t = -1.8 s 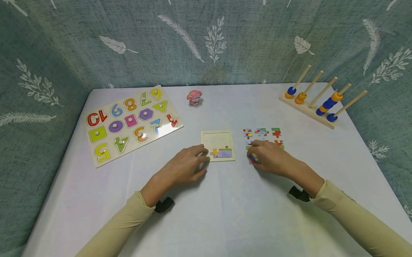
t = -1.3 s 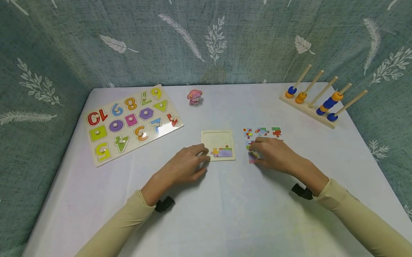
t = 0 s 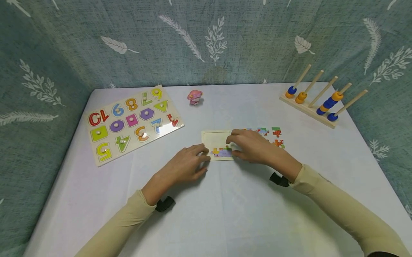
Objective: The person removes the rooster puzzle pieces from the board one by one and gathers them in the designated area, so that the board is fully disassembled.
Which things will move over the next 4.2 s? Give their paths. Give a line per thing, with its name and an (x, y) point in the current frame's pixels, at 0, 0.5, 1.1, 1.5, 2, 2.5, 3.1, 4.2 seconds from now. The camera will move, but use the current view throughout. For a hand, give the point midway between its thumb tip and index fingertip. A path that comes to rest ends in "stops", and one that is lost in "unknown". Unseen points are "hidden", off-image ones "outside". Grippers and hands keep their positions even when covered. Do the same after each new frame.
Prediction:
orange and purple jigsaw piece: (218, 152) (218, 152) (217, 152) (218, 152) (218, 153) (217, 152) (217, 152) (242, 149)
right hand: (224, 149) (214, 151) (210, 154) (211, 156) (211, 156) (211, 156) (211, 155) (232, 150)

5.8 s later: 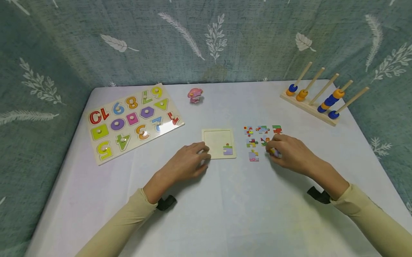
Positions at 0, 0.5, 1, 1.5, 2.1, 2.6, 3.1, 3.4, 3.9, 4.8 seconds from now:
orange and purple jigsaw piece: (274, 152) (270, 155) (267, 156) (264, 154) hidden hidden hidden hidden hidden hidden
right hand: (263, 154) (259, 158) (258, 159) (255, 155) (241, 151) (233, 150) (224, 151) (222, 152) stops

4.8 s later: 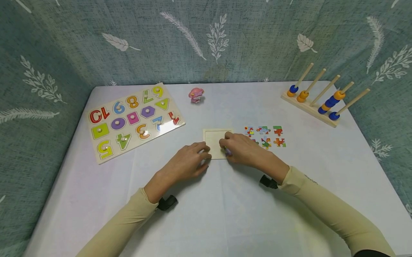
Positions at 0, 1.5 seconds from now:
green and purple jigsaw piece: (228, 151) (265, 151)
right hand: (222, 152) (253, 152)

